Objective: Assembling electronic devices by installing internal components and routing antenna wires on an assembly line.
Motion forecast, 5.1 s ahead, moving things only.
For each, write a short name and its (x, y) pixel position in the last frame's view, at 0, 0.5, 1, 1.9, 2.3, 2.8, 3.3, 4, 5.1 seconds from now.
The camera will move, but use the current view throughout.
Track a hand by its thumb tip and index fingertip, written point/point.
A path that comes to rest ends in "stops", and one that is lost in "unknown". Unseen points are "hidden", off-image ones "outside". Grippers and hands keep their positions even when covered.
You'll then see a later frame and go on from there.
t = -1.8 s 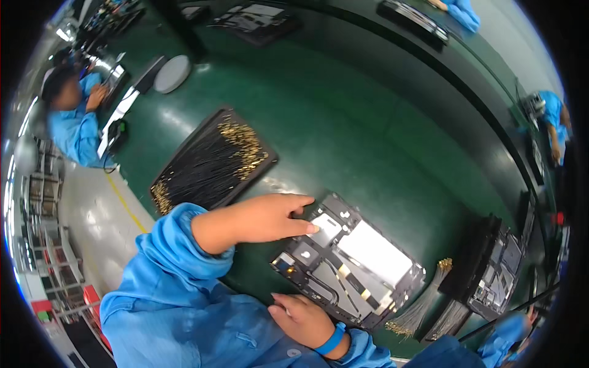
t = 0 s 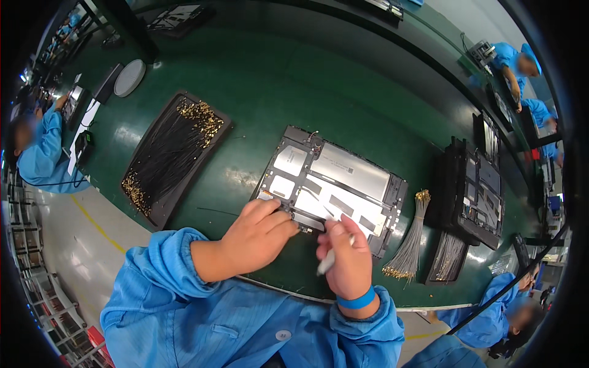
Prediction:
white pen-shaped pressing tool: (331, 259) (324, 233) (325, 232) (328, 221) (327, 223) hidden hidden hidden (368, 256)
thin black antenna wire: (228, 213) (227, 211) (226, 211) (240, 210) (273, 231) (288, 229) (322, 177) stops
thin gray antenna wire: hidden hidden hidden hidden hidden hidden hidden (396, 290) (278, 227)
left hand: (286, 239)/(296, 229) (284, 233)/(294, 224) (284, 234)/(294, 223) (247, 205)/(253, 213) (276, 249)/(278, 243) (282, 243)/(287, 240) (259, 212)/(273, 230) (298, 279)/(305, 264) (329, 253)/(338, 242)
right hand: (327, 235)/(318, 228) (341, 230)/(345, 217) (345, 231)/(348, 215) (354, 204)/(347, 194) (356, 203)/(350, 188) (297, 208)/(299, 193) (370, 220)/(370, 215) (385, 304)/(385, 303) (386, 260)/(393, 246)

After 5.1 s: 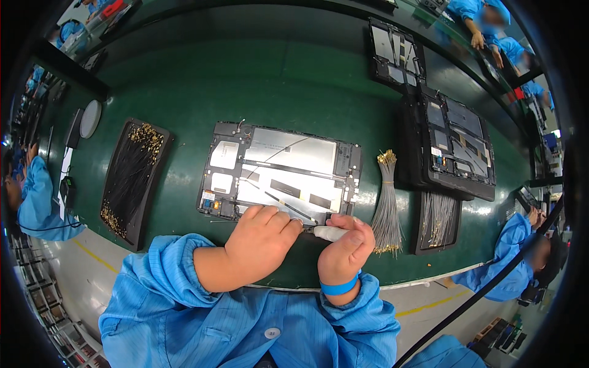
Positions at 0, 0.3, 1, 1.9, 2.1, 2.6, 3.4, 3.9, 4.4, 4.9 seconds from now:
open tablet chassis on black foam pad: (280, 177) (280, 177) (261, 155) (118, 57) stops
open tablet chassis on black foam pad: (397, 55) (397, 55) (397, 55) (370, 38) (347, 42) (273, 182) (289, 182) stops
white pen-shaped pressing tool: (329, 234) (329, 238) (329, 247) (374, 89) (346, 99) hidden hidden (280, 265) (290, 289) (286, 232)
thin gray antenna wire: (230, 221) (227, 223) (244, 154) hidden hidden hidden hidden hidden hidden hidden
thin black antenna wire: hidden hidden hidden hidden hidden hidden hidden hidden (192, 232) (195, 220)
left hand: (289, 237)/(297, 225) (287, 237)/(293, 225) (179, 158)/(203, 155) (268, 127)/(269, 134) (266, 116)/(276, 132) (222, 156)/(241, 154) (146, 155)/(144, 151) (210, 218)/(209, 206) (242, 263)/(252, 252) (250, 236)/(254, 226)
right hand: (350, 235)/(356, 217) (308, 230)/(312, 223) (320, 197)/(310, 216) (389, 61)/(376, 72) (359, 68)/(346, 78) (236, 277)/(235, 264) (249, 246)/(252, 240) (261, 228)/(260, 216) (266, 260)/(262, 264) (308, 216)/(307, 201)

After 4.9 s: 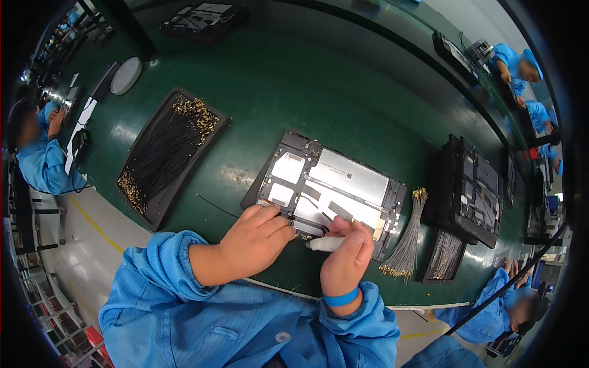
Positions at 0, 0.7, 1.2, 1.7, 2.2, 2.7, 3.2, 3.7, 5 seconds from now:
white pen-shaped pressing tool: (326, 244) (317, 239) (322, 233) (320, 233) hidden hidden hidden (369, 263) (367, 257)
thin black antenna wire: (225, 212) (225, 209) (251, 214) (273, 236) (297, 191) (317, 183) stops
thin gray antenna wire: hidden hidden hidden hidden hidden (401, 279) (317, 319) (341, 248) (343, 247)
left hand: (284, 240)/(293, 232) (284, 240)/(291, 231) (242, 198)/(249, 208) (272, 254)/(274, 247) (255, 218)/(264, 232) (264, 226)/(267, 234) (303, 323)/(322, 314) (329, 255)/(339, 246) (330, 253)/(339, 245)
right hand: (352, 234)/(350, 219) (321, 236)/(322, 230) (346, 219)/(341, 205) (339, 209)/(335, 194) (326, 209)/(325, 204) (401, 285)/(401, 285) (324, 326)/(320, 325) (393, 257)/(394, 243) (386, 262)/(391, 248)

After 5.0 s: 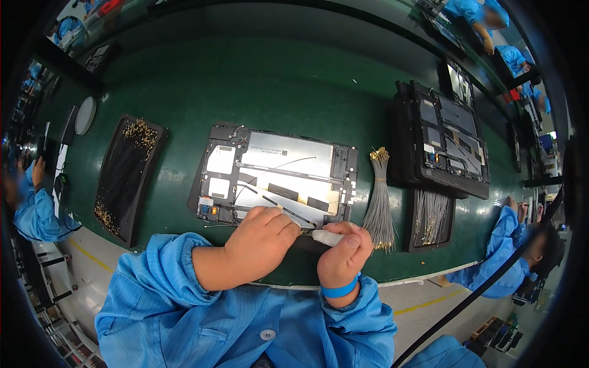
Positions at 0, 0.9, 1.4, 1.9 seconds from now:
open tablet chassis on black foam pad: (277, 179) (272, 188) (240, 114) (189, 23)
white pen-shaped pressing tool: (327, 237) (326, 280) (296, 257) (466, 229)
thin gray antenna wire: (302, 231) (252, 206) (213, 119) hidden
left hand: (288, 240)/(297, 230) (199, 190)/(203, 184) (237, 169)/(247, 174) (400, 141)/(370, 136)
right hand: (349, 240)/(354, 224) (334, 242)/(331, 241) (284, 214)/(283, 209) (495, 190)/(495, 193)

